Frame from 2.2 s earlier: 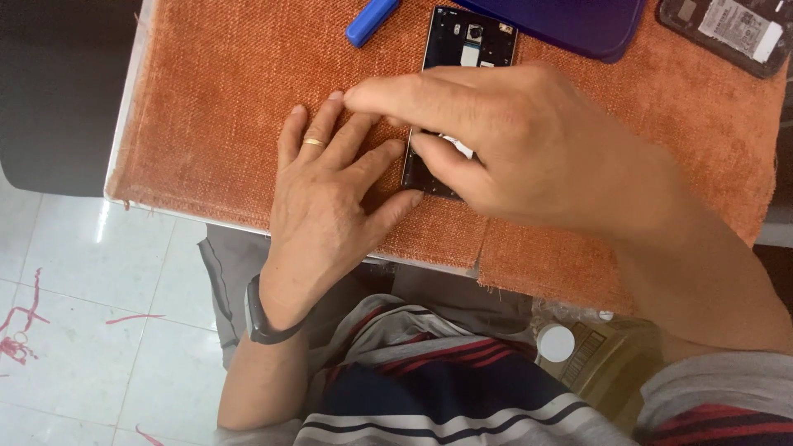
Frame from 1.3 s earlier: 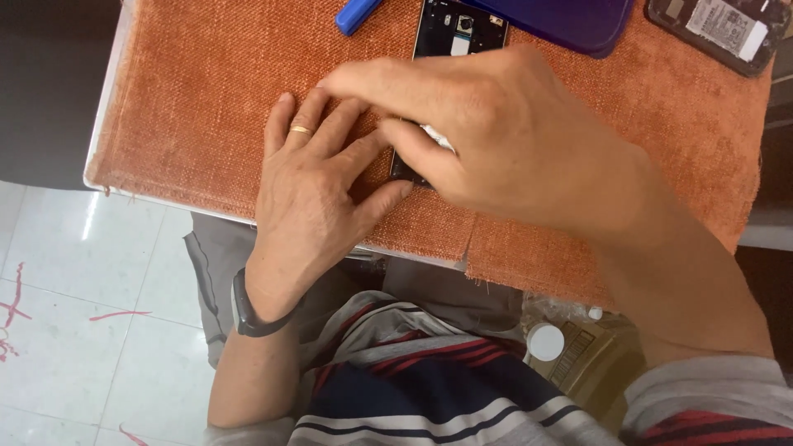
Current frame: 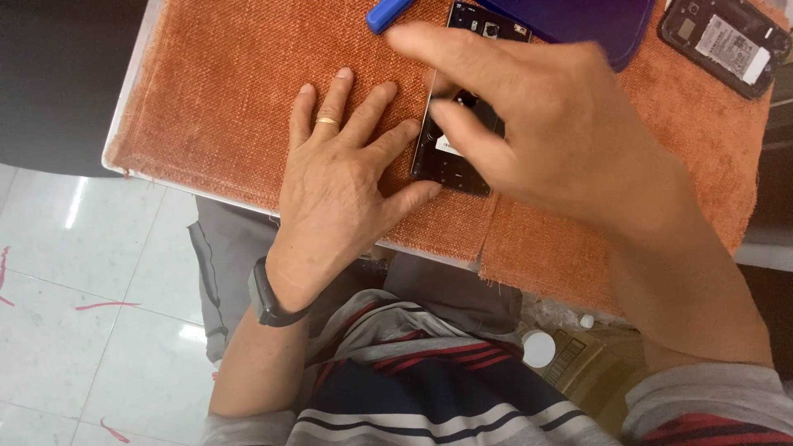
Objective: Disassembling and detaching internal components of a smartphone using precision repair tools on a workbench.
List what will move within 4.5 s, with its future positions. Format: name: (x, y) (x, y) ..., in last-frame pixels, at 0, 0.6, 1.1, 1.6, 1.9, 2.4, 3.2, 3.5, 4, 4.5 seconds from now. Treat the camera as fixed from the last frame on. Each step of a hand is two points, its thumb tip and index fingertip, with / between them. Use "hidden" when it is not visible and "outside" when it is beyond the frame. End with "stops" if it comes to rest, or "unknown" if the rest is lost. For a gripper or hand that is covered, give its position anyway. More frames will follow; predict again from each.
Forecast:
small black precision screwdriver: (449, 95) (440, 99) hidden hidden hidden (443, 102) hidden hidden (459, 115) (453, 108)
right hand: (447, 100)/(399, 47) (443, 99)/(384, 57) (437, 92)/(395, 73) (434, 103)/(385, 77) (435, 95)/(399, 72) (442, 99)/(391, 58) (432, 109)/(431, 85) (424, 121)/(445, 104) (457, 122)/(433, 92) (436, 115)/(390, 70)

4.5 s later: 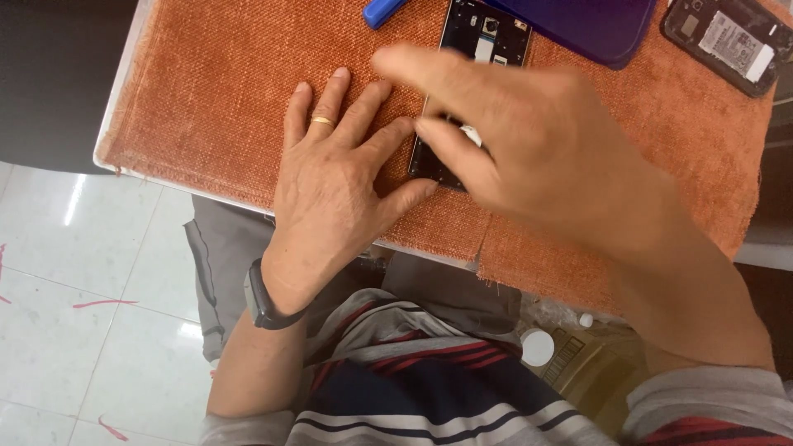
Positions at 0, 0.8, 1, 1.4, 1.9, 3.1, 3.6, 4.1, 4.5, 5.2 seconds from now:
right hand: (434, 112)/(387, 66) (440, 102)/(388, 36) (434, 112)/(384, 60) (446, 111)/(400, 51) (430, 102)/(403, 61) (443, 104)/(391, 65) (451, 116)/(378, 73) (440, 96)/(395, 73) (454, 115)/(384, 83) (447, 123)/(371, 87)

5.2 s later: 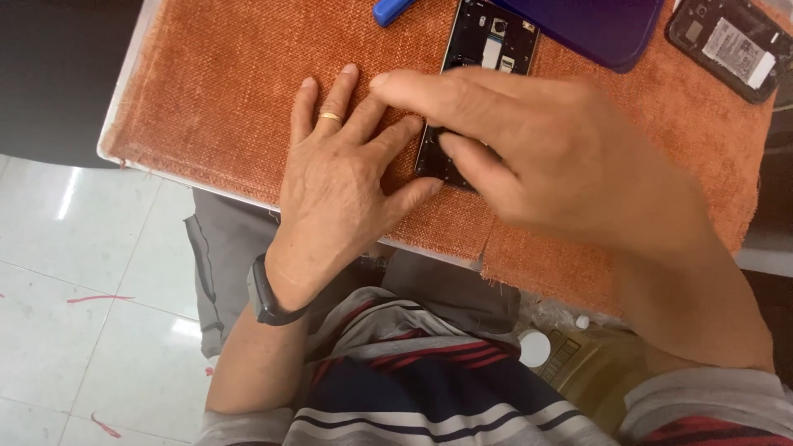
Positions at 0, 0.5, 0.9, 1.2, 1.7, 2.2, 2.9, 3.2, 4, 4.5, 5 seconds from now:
left hand: (438, 179)/(423, 112) (437, 181)/(416, 118) (436, 181)/(416, 119) (436, 181)/(417, 118) (436, 180)/(415, 118) (439, 175)/(413, 112) (437, 128)/(431, 66) (453, 106)/(460, 49) (469, 97)/(488, 76) (462, 100)/(471, 62) (466, 101)/(502, 77)
right hand: (457, 122)/(384, 85) (449, 105)/(404, 71) (459, 114)/(395, 80) (461, 121)/(390, 89) (453, 96)/(413, 69) (440, 116)/(377, 85) (460, 93)/outside (612, 268)/(558, 218) (404, 314)/(409, 321) (457, 164)/(478, 111) (475, 128)/(481, 111)

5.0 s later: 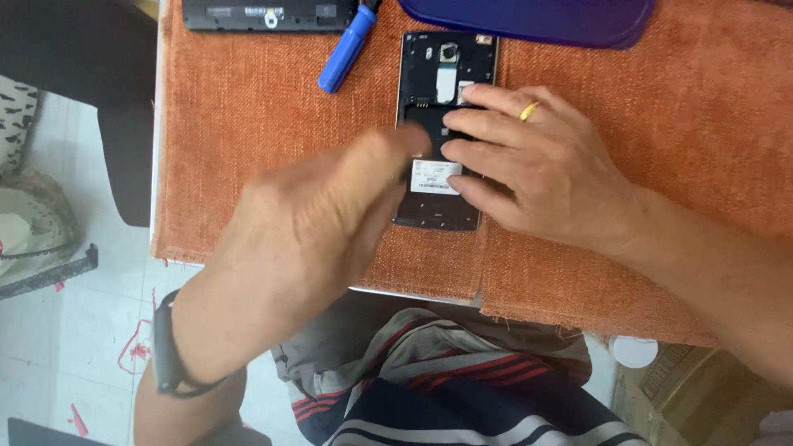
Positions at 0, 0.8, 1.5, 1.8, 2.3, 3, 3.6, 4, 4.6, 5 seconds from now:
small black precision screwdriver: (380, 177) (401, 173) (393, 184) (390, 189) (394, 188) (399, 186) (397, 182) (375, 184) (364, 188) (371, 189)
left hand: (396, 172)/(413, 152) (410, 178)/(391, 167) (409, 168)/(380, 170) (379, 184)/(401, 132) (392, 173)/(361, 187) (396, 183)/(377, 180) (396, 187)/(418, 125) (403, 175)/(399, 110) (388, 181)/(364, 118) (407, 179)/(389, 161)
right hand: (446, 170)/(448, 151) (476, 116)/(472, 120) (519, 73)/(504, 75) (513, 76)/(497, 90) (507, 84)/(494, 91) (499, 98)/(488, 95) (501, 100)/(489, 96) (502, 95)/(490, 98) stops

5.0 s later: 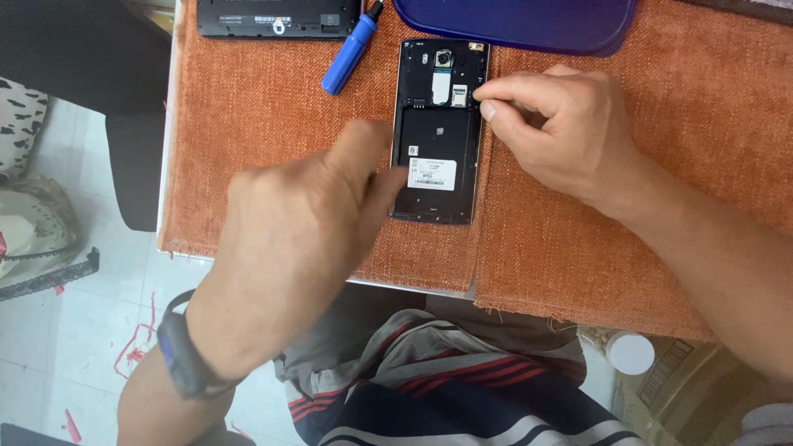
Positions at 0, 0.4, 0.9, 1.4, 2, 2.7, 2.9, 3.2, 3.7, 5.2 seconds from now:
small black precision screwdriver: (365, 181) (374, 183) (383, 184) (395, 175) (393, 171) (390, 166) (387, 170) (367, 173) (393, 162) hidden
left hand: (399, 172)/(382, 154) (394, 164)/(348, 185) (396, 192)/(388, 159) (388, 173)/(373, 181) (401, 171)/(364, 176) (402, 169)/(399, 143) (385, 178)/(398, 143) (394, 157)/(377, 147) (388, 157)/(383, 158) (398, 151)/(372, 164)
right hand: (491, 96)/(480, 102) (489, 97)/(479, 99) (486, 97)/(476, 98) (485, 99)/(475, 98) (487, 97)/(476, 98) (490, 97)/(477, 101) (489, 98)/(478, 100) (487, 98)/(478, 99) (488, 96)/(476, 98) (460, 144)/(458, 142)

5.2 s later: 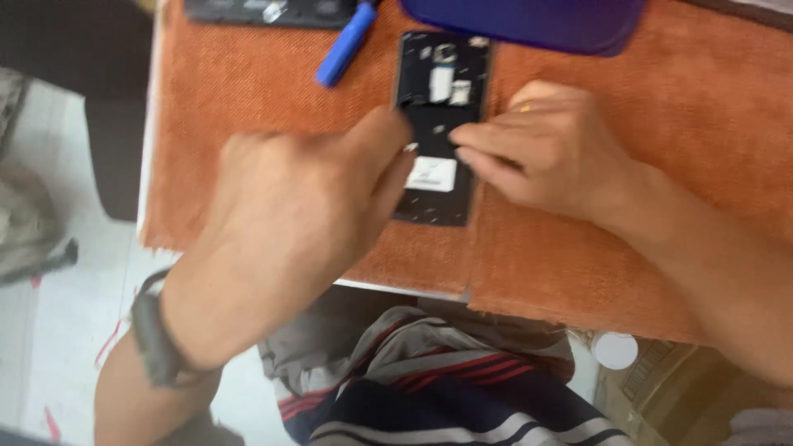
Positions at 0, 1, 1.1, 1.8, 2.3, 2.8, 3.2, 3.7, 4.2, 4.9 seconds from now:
small black precision screwdriver: hidden hidden hidden hidden (388, 178) (388, 170) (395, 165) hidden hidden (371, 188)
left hand: (398, 148)/(370, 162) (403, 144)/(382, 159) (396, 153)/(396, 145) (383, 174)/(411, 141) (370, 180)/(391, 156) (384, 169)/(389, 152) (401, 164)/(380, 153) (399, 176)/(387, 144) (389, 168)/(377, 158) (376, 182)/(387, 148)

